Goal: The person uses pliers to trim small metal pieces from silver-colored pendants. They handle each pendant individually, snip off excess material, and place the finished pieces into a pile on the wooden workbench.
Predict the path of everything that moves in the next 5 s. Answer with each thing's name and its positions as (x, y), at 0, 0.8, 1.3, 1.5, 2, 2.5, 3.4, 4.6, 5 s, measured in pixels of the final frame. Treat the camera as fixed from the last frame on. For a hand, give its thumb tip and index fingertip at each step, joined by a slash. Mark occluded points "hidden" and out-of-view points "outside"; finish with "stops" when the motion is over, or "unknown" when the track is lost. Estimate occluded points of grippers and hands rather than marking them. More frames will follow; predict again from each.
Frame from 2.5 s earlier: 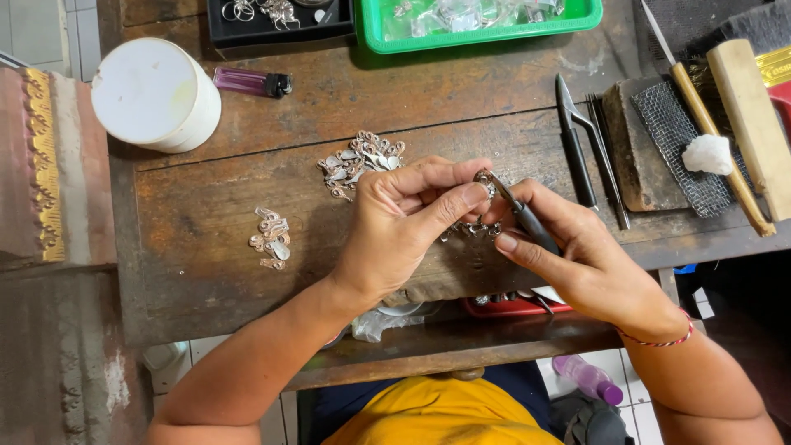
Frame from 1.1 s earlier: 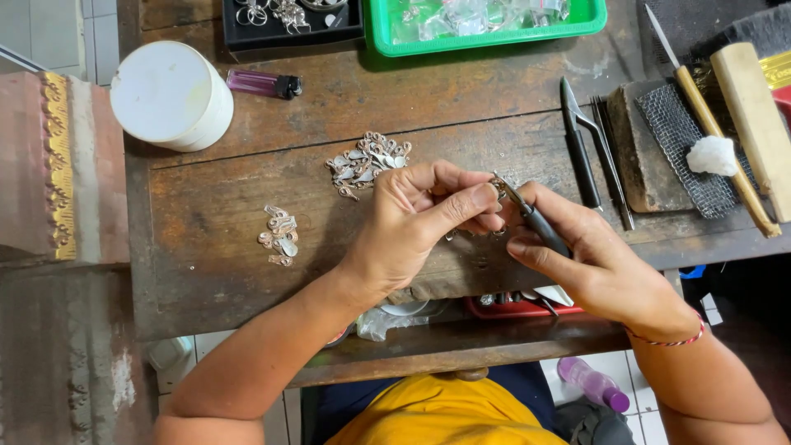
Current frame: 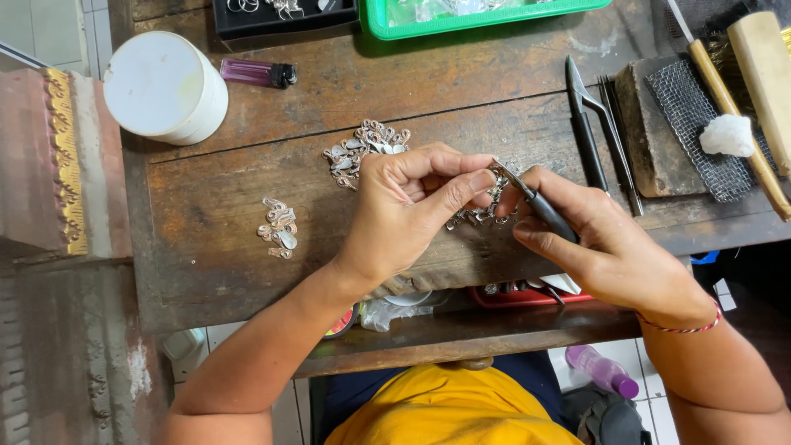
small silver pendant: (496, 171) (494, 169) (489, 151) (482, 158) (489, 166) (491, 170) (486, 162) (491, 165) (491, 169)
left hand: (486, 183)/(492, 163) (488, 180)/(492, 160) (480, 169)/(466, 128) (474, 166)/(474, 148) (478, 170)/(477, 155) (480, 176)/(479, 160) (480, 176)/(483, 147) (492, 188)/(488, 147) (495, 191)/(491, 154)
right hand: (515, 227)/(505, 223) (516, 229)/(515, 231) (515, 224)/(519, 224) (508, 226)/(507, 223) (506, 232)/(497, 223) (513, 232)/(506, 230) (516, 236)/(518, 243) (510, 238)/(513, 246) (507, 239)/(514, 248)

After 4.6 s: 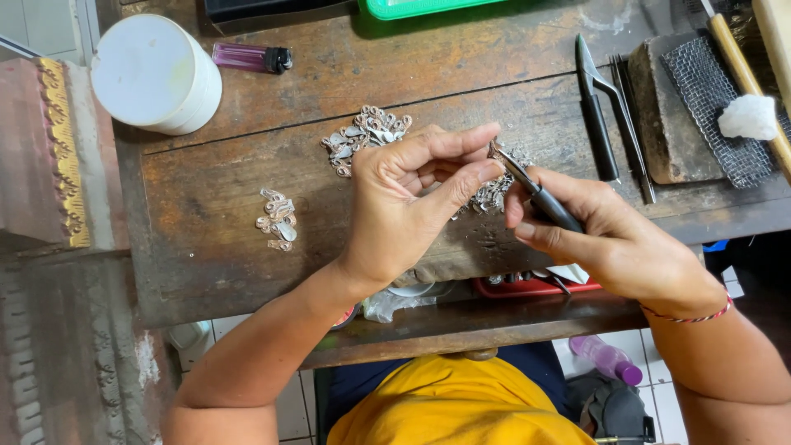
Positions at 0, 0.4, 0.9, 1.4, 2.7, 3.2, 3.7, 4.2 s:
small silver pendant: (496, 151) (496, 155) (503, 158) (503, 159) (505, 159) (498, 144) (496, 163) (499, 173)
left hand: (497, 176)/(492, 131) (500, 178)/(496, 139) (504, 181)/(497, 133) (505, 182)/(494, 142) (505, 183)/(491, 150) (497, 166)/(488, 130) (494, 184)/(481, 150) (501, 190)/(477, 153)
right hand: (515, 228)/(519, 236) (513, 228)/(519, 238) (517, 240)/(520, 237) (512, 238)/(517, 244) (505, 236)/(510, 244) (526, 224)/(521, 218) (526, 236)/(513, 233) (518, 236)/(509, 234)

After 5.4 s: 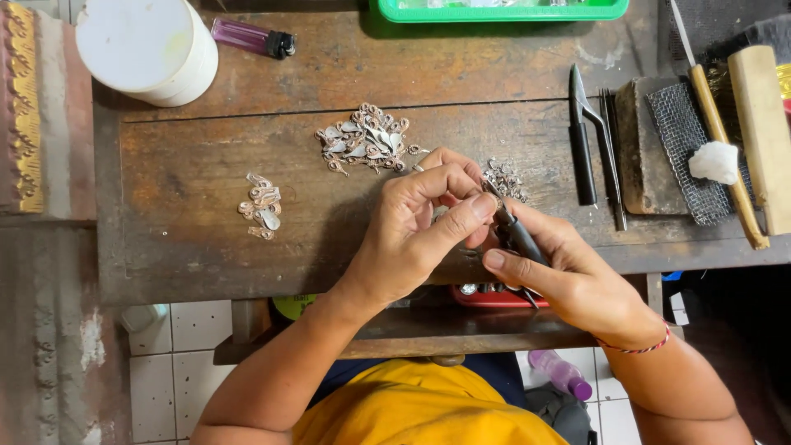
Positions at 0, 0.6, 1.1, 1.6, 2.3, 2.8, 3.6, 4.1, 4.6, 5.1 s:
black-handled cutting pliers: (517, 232) (518, 228) (518, 230) (516, 225) (519, 229) (526, 224) (576, 207) (518, 213) (516, 213) (509, 220)
small silver pendant: (488, 190) (493, 190) (495, 193) (493, 195) (499, 195) (507, 193) (470, 168) (460, 172) (468, 175) (467, 182)
left hand: (488, 205)/(476, 230) (489, 201)/(483, 228) (491, 203)/(492, 224) (491, 205)/(487, 214) (505, 209)/(495, 213) (507, 205)/(495, 194) (462, 173)/(464, 160) (449, 157)/(454, 162) (459, 166)/(462, 166) (464, 163)/(469, 171)
right hand: (487, 257)/(482, 252) (485, 252)/(479, 246) (485, 257)/(480, 246) (491, 254)/(504, 252) (494, 256)/(509, 256) (502, 252)/(511, 249) (545, 199)/(546, 173) (524, 208)/(496, 169) (522, 213)/(494, 171) (508, 219)/(492, 186)

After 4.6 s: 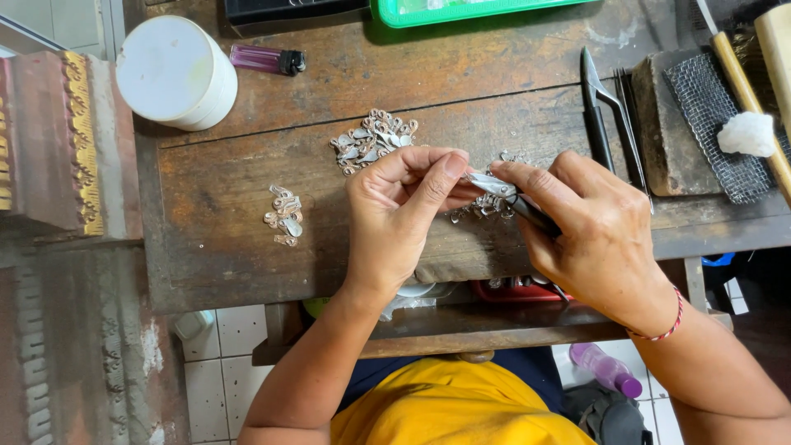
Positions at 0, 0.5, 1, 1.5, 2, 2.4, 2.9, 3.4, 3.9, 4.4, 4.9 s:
black-handled cutting pliers: (524, 205) (518, 213) (517, 214) (517, 206) (515, 209) (521, 207) (624, 162) (531, 231) (517, 251) (555, 229) (554, 194)
small silver pendant: (468, 172) (467, 178) (461, 178) (465, 176) (463, 180) (464, 178) (448, 145) (433, 141) (403, 128) (431, 138) (486, 170)
left hand: (458, 163)/(463, 163) (462, 160)/(469, 167) (462, 158)/(469, 164) (461, 157)/(469, 162) (461, 160)/(470, 164) (461, 158)/(468, 159) (455, 161)/(443, 129) (444, 157)/(436, 143) (415, 146)/(401, 118) (445, 157)/(429, 129) (490, 187)/(482, 167)
right hand: (531, 205)/(498, 165) (518, 211)/(498, 180) (526, 225)/(495, 187) (526, 228)/(498, 185) (508, 223)/(498, 194) (520, 220)/(503, 190) (598, 181)/(570, 165) (487, 233)/(483, 221) (482, 249)/(475, 249) (508, 229)/(488, 241) (521, 207)/(537, 192)

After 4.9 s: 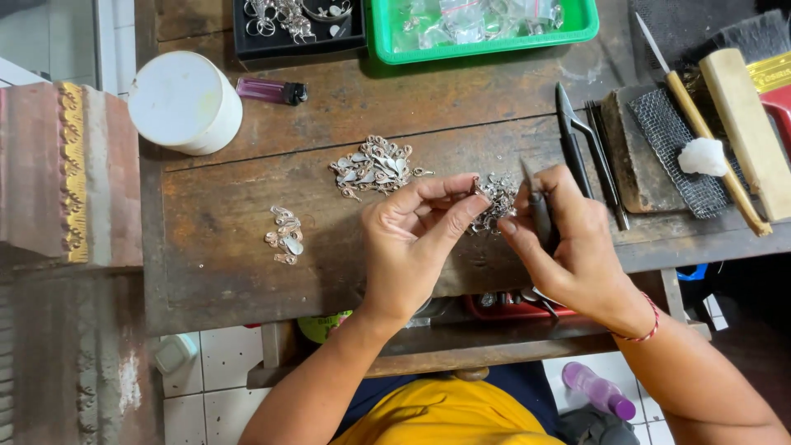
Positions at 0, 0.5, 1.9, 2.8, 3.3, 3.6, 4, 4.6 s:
black-handled cutting pliers: (540, 210) (529, 214) (525, 223) (524, 220) (519, 219) (532, 208) (520, 221) (513, 220)
small silver pendant: (480, 188) (492, 195) (491, 201) (483, 195) (475, 189) (467, 179) (456, 180) (460, 187)
left hand: (483, 203)/(476, 186) (493, 213)/(486, 193) (494, 219)/(489, 205) (487, 205)/(486, 191) (472, 196)/(476, 179) (469, 194)/(465, 173) (445, 180)/(453, 170) (450, 182)/(453, 167)
right hand: (512, 223)/(525, 208) (524, 212)/(509, 176) (524, 224)/(505, 191) (529, 231)/(507, 191) (528, 236)/(507, 192) (537, 224)/(516, 182) (520, 210)/(496, 185) (515, 208)/(490, 187)

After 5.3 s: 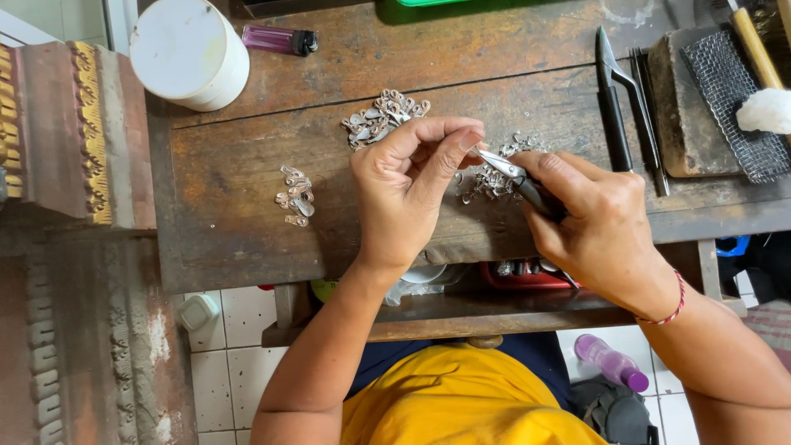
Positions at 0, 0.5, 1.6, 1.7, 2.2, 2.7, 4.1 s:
small silver pendant: (476, 150) (474, 148) (476, 146) (477, 146) (470, 135) (478, 143) (485, 130)
left hand: (476, 139)/(477, 128) (473, 137)/(478, 129) (472, 134)/(479, 131) (472, 134)/(479, 131) (457, 123)/(468, 124) (471, 132)/(475, 128) (483, 148)/(475, 121)
right hand: (533, 197)/(515, 160) (532, 195)/(512, 161) (527, 189)/(511, 157) (527, 196)/(511, 158) (535, 189)/(517, 150) (524, 180)/(512, 151) (543, 191)/(523, 152)

